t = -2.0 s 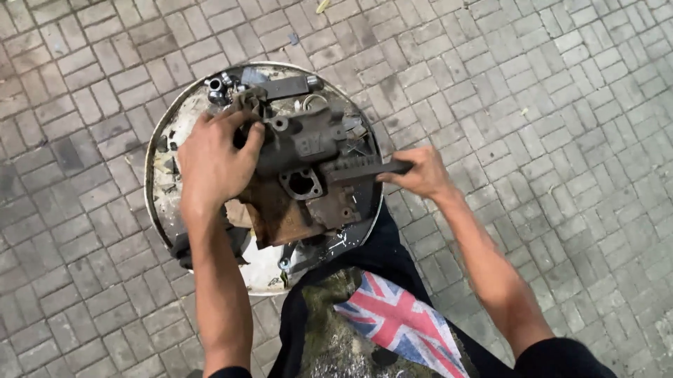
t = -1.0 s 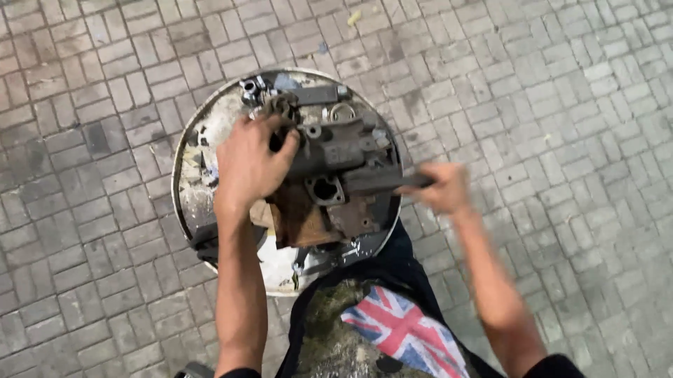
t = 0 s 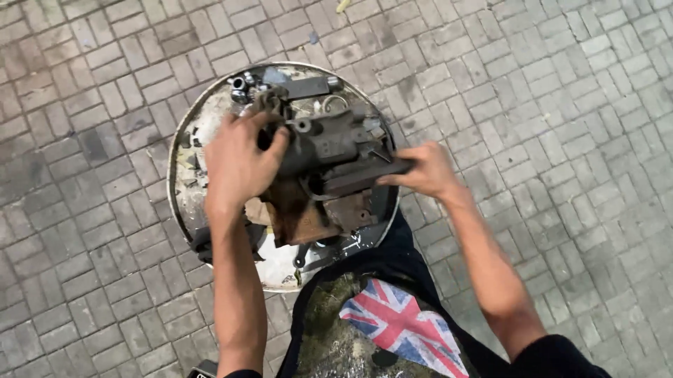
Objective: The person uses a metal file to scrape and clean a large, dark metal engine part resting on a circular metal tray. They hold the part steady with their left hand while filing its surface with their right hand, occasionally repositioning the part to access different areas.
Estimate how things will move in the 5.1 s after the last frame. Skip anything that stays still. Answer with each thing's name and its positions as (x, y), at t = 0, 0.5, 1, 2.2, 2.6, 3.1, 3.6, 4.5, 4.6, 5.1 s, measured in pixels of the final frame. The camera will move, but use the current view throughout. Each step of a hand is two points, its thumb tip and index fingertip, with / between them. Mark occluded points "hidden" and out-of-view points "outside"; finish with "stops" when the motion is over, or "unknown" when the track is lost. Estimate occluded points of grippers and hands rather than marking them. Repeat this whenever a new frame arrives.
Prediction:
large dark rusty metal engine part: (313, 168) (313, 169) (316, 169) (314, 171) (315, 170) (313, 172) (314, 177) stops
dark-handled wire brush: (366, 175) (377, 167) (353, 176) (383, 168) (359, 171) (443, 189) (396, 182) (399, 183) (383, 178) hidden
left hand: (285, 133)/(280, 128) (286, 133)/(281, 129) (283, 132)/(281, 129) (286, 136)/(279, 131) (287, 136)/(282, 131) (272, 123)/(271, 120) (249, 166)/(256, 134) (249, 168)/(230, 126) (248, 167)/(231, 127) (244, 174)/(232, 133)
right hand: (377, 179)/(405, 172) (383, 174)/(421, 167) (365, 176)/(398, 170) (393, 176)/(420, 175) (374, 176)/(395, 177) (454, 196)/(440, 214) (413, 203)/(407, 174) (411, 205)/(406, 184) (398, 197)/(387, 181) (385, 144)/(364, 165)

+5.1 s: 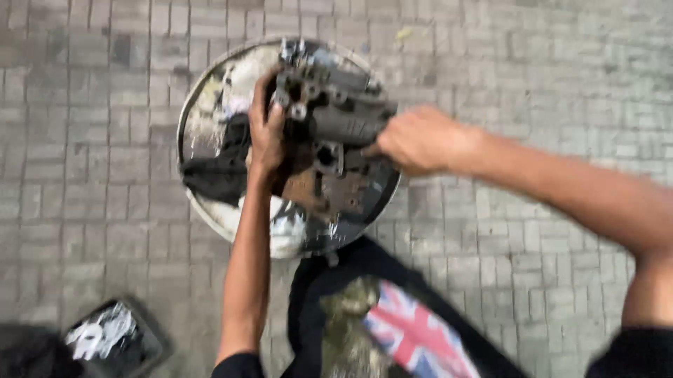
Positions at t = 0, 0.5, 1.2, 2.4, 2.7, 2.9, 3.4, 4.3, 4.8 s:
large dark rusty metal engine part: (329, 144) (332, 142) (337, 136) (308, 140) (309, 138) (313, 137) (314, 131) (317, 129) (320, 131)
dark-handled wire brush: hidden hidden (415, 157) (287, 179) (291, 174) (293, 218) (287, 205) (290, 176) (298, 162)
left hand: (277, 105)/(279, 70) (281, 104)/(286, 67) (271, 114)/(287, 65) (271, 81)/(290, 76) (272, 74)/(293, 65) (281, 68)/(302, 75) (285, 68)/(305, 82) (291, 78)/(315, 84) (291, 67)/(313, 74)
right hand: (406, 137)/(378, 151) (396, 131)/(432, 140) (440, 176)/(427, 147) (282, 207)/(300, 175) (287, 201)/(303, 166) (285, 252)/(303, 218) (273, 238)/(296, 204) (263, 198)/(294, 173) (274, 190)/(303, 163)

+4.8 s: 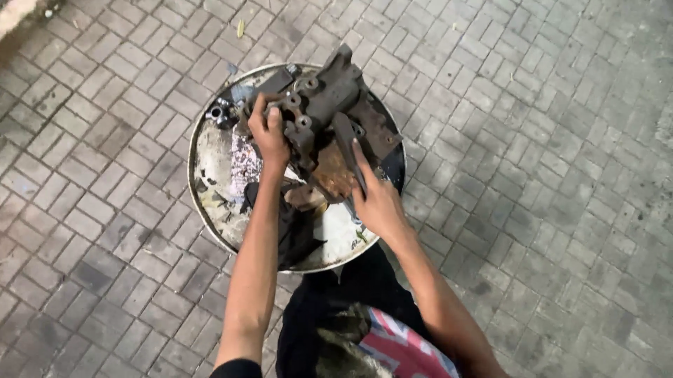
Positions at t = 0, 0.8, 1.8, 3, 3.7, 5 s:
dark-handled wire brush: (349, 150) (344, 157) (370, 170) (355, 154) (375, 152) (376, 167)
left hand: (272, 105)/(282, 95) (271, 111)/(276, 102) (282, 111)/(269, 100) (277, 108)/(252, 108) stops
right hand: (357, 184)/(353, 146) (358, 190)/(345, 152) (394, 197)/(377, 178) (375, 170)/(356, 162) (392, 168)/(372, 139) (394, 191)/(380, 161)

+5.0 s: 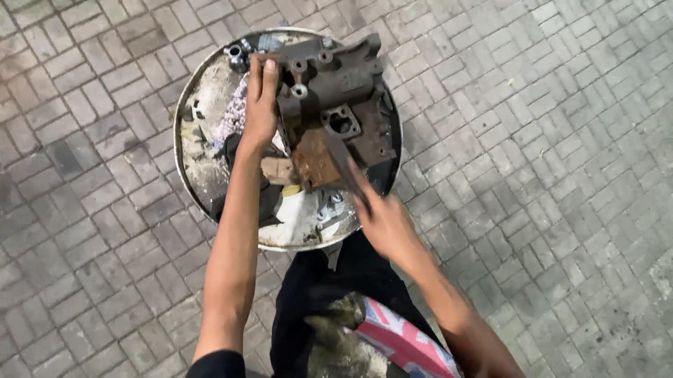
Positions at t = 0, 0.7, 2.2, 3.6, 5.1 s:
dark-handled wire brush: (346, 168) (338, 148) (332, 143) (356, 183) (339, 160)
right hand: (354, 199)/(353, 163) (345, 178)/(346, 140) (341, 174)/(341, 131) (363, 215)/(364, 174) (344, 193)/(347, 152)

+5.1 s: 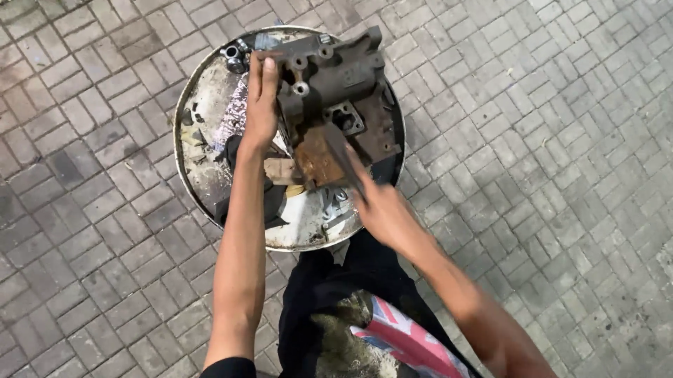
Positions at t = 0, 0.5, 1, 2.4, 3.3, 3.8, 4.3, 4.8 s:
dark-handled wire brush: (344, 160) (359, 185) (361, 177) (407, 211) (346, 148) (349, 153) (358, 162) (376, 181)
left hand: (267, 64)/(254, 50) (270, 66)/(278, 53) (265, 67)/(255, 51) (267, 68)/(282, 68) (264, 65)/(252, 56) (265, 72)/(272, 65) (268, 62)/(281, 64) (266, 69)/(271, 60)
right hand: (351, 193)/(351, 151) (369, 218)/(369, 173) (368, 208)/(367, 165) (420, 238)/(420, 214) (363, 181)/(347, 149) (363, 185)/(348, 150) (375, 196)/(365, 155) (397, 215)/(379, 180)

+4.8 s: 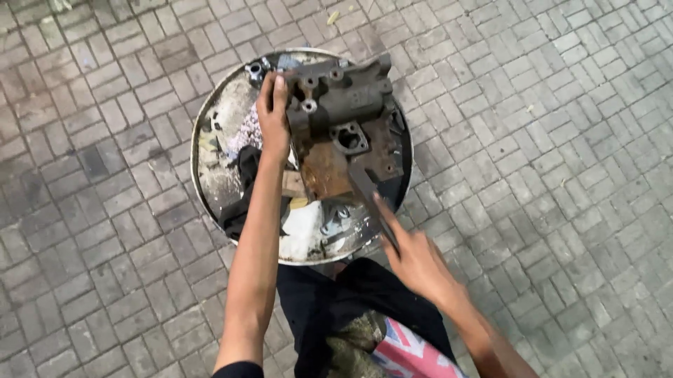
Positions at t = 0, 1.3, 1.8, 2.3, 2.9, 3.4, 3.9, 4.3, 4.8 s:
dark-handled wire brush: (370, 202) (360, 196) (350, 180) (337, 161) (372, 198) (372, 201) (337, 174) (343, 175) (336, 164)
left hand: (278, 86)/(285, 78) (282, 81)/(293, 79) (284, 85)/(297, 83) (282, 85)/(274, 70) (285, 82)/(296, 78) (283, 86)/(295, 84) (282, 84)/(289, 73) (283, 82)/(296, 80) (282, 84)/(293, 73)
right hand: (387, 238)/(374, 201) (374, 233)/(368, 192) (367, 214)/(356, 171) (358, 196)/(345, 151) (385, 231)/(379, 193) (390, 237)/(380, 195) (359, 213)/(347, 171) (362, 210)/(353, 170) (361, 203)/(348, 158)

